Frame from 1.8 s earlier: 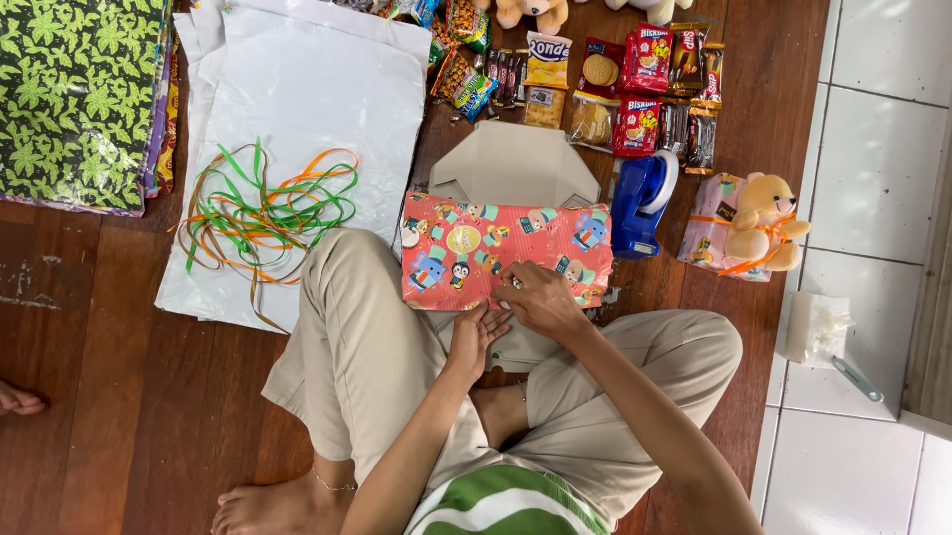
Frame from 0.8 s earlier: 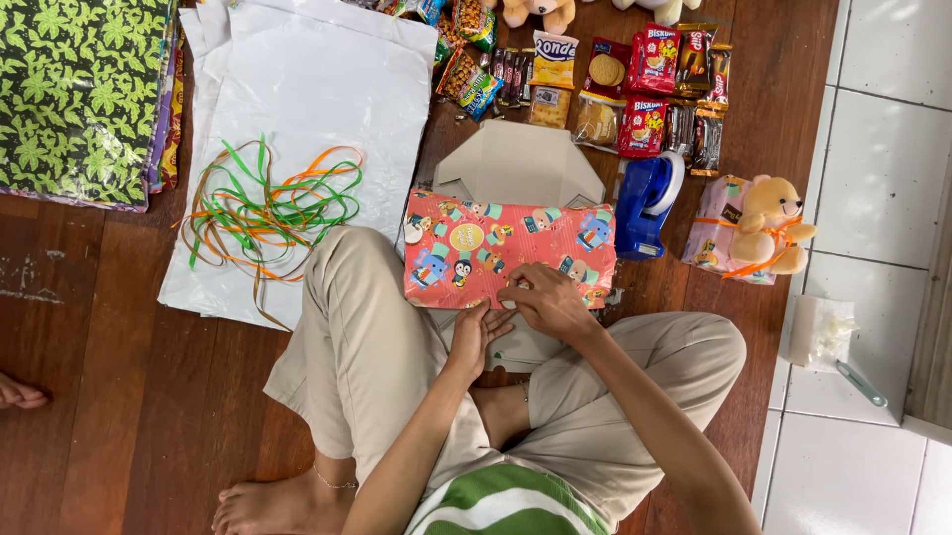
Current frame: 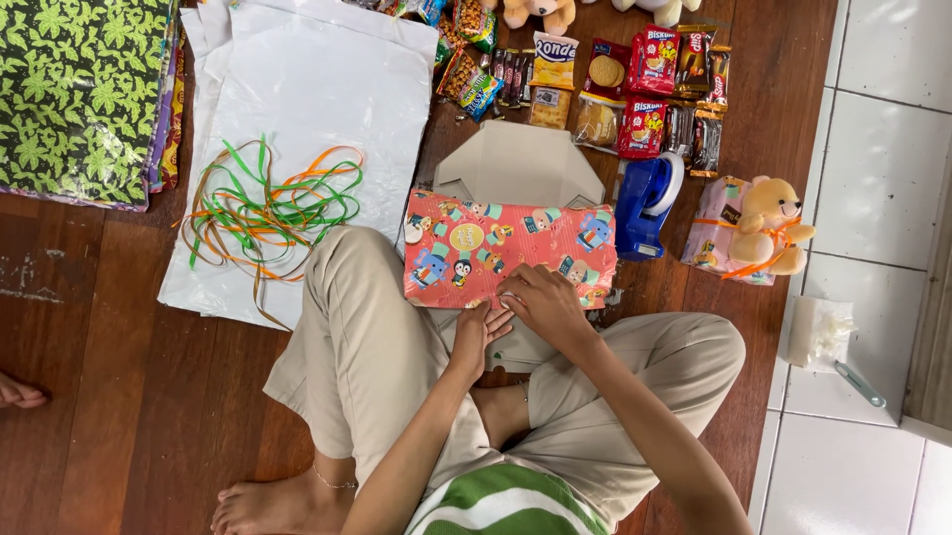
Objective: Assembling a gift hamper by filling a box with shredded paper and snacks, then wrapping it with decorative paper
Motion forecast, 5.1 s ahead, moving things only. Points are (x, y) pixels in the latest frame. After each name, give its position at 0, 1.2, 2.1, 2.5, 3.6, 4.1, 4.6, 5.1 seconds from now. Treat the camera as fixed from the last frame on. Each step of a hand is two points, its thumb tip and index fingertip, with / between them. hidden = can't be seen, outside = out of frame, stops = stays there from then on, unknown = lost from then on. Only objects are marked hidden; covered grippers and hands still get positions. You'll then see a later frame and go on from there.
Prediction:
left hand: (489, 294)/(501, 300) (490, 292)/(504, 309) (490, 292)/(503, 304) (491, 291)/(503, 305) (485, 293)/(496, 304) (485, 291)/(493, 306) (485, 289)/(492, 306) (481, 292)/(482, 311)
right hand: (505, 297)/(507, 292) (508, 292)/(503, 294) (516, 302)/(513, 306) (521, 305)/(514, 309) (562, 294)/(560, 295) (628, 282)/(621, 281) (622, 280)/(620, 286) (629, 286)/(643, 272)

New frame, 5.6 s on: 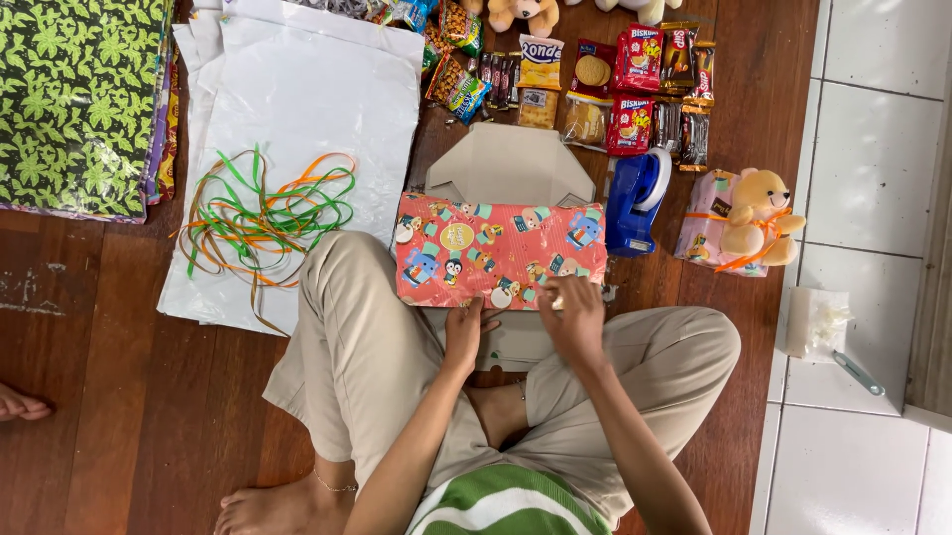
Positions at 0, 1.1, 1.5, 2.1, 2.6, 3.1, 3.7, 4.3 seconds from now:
left hand: (481, 291)/(491, 309) (482, 296)/(487, 324) (487, 284)/(484, 318) (483, 292)/(477, 326) (479, 295)/(486, 322) (481, 292)/(477, 321) (483, 294)/(489, 321) (483, 291)/(485, 320)
right hand: (545, 290)/(544, 289) (503, 297)/(502, 292) (495, 302)/(503, 299) (497, 297)/(506, 297) (513, 289)/(516, 290) (492, 295)/(502, 298) (499, 293)/(505, 293) (503, 292)/(506, 292)

